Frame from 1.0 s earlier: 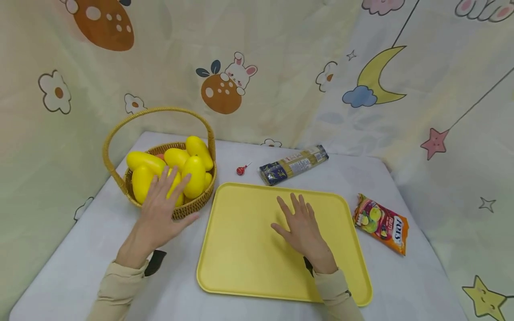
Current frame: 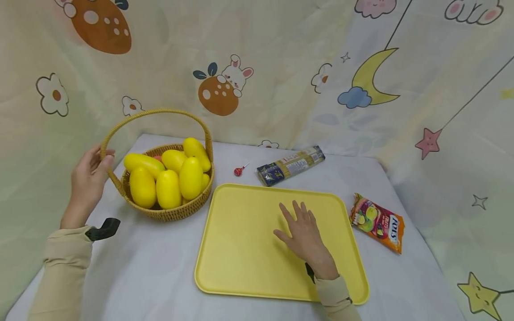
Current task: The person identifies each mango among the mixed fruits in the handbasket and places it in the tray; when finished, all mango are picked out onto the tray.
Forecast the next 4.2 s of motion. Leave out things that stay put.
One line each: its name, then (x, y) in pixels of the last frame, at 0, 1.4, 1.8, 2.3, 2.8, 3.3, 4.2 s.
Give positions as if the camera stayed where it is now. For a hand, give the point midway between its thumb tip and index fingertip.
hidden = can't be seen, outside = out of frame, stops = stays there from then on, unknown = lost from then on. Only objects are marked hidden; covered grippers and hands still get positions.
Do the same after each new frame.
yellow mango: (190, 178) (190, 178) (190, 178) (189, 178) (189, 179) (190, 172) (226, 201)

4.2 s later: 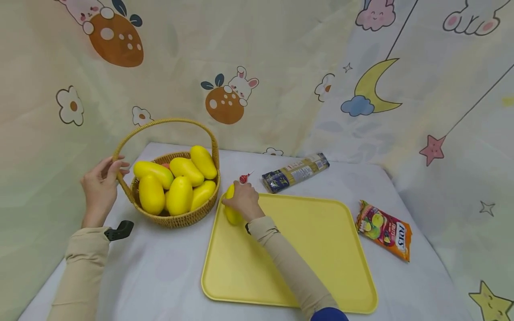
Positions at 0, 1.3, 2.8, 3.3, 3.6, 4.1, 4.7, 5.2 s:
yellow mango: (179, 195) (179, 195) (198, 179) (238, 176) (251, 191) (247, 203) stops
right hand: (230, 192) (194, 181) (198, 173) (238, 171) (251, 186) (247, 191) (223, 179) (167, 184)

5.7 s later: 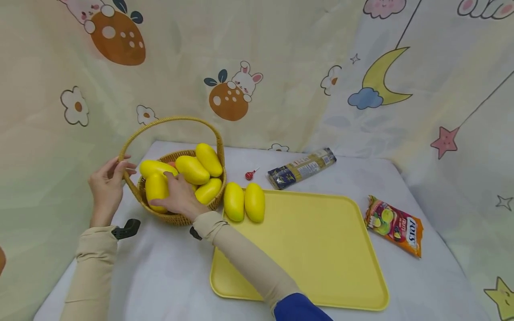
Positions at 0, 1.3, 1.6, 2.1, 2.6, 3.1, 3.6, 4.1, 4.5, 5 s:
yellow mango: (157, 192) (199, 177) (242, 180) (268, 193) (272, 203) stops
right hand: (157, 188) (199, 173) (244, 174) (271, 185) (274, 196) (272, 186) (235, 175) (192, 169) (185, 169) (185, 173)

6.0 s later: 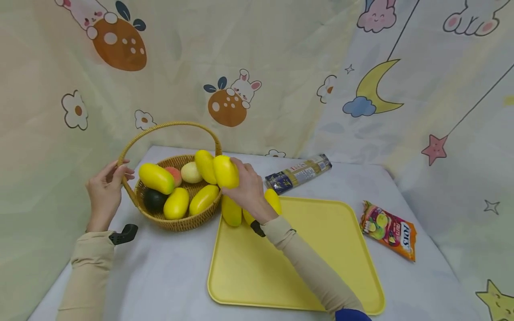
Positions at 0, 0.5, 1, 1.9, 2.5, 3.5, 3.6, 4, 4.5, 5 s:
yellow mango: (226, 172) (281, 183) (293, 201) (290, 209) stops
right hand: (227, 173) (284, 183) (298, 200) (294, 207) (293, 204) (230, 179) (223, 176) (206, 168) (202, 161) (201, 163)

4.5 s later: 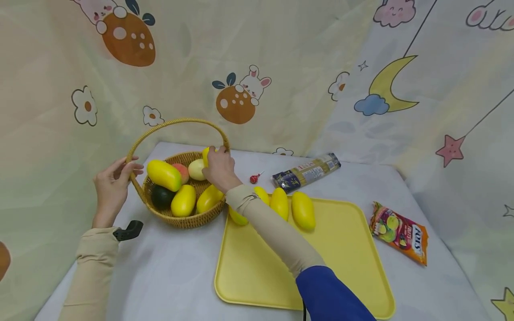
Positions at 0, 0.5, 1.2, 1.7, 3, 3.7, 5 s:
yellow mango: (208, 158) (207, 160) (205, 162) (222, 177) (236, 248) (242, 251) (245, 250)
right hand: (210, 159) (208, 161) (206, 163) (221, 169) (236, 238) (241, 236) (212, 195)

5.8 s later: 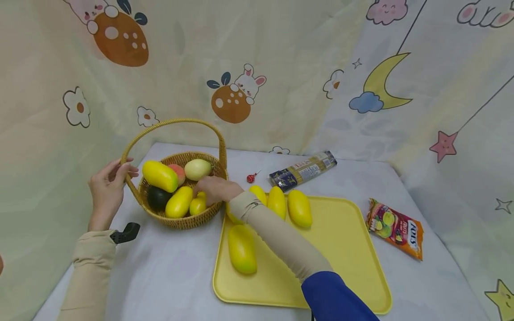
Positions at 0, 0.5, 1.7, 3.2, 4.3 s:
yellow mango: (199, 203) (200, 204) (210, 197) (259, 246) (263, 248)
right hand: (200, 203) (200, 201) (211, 199) (260, 249) (237, 225)

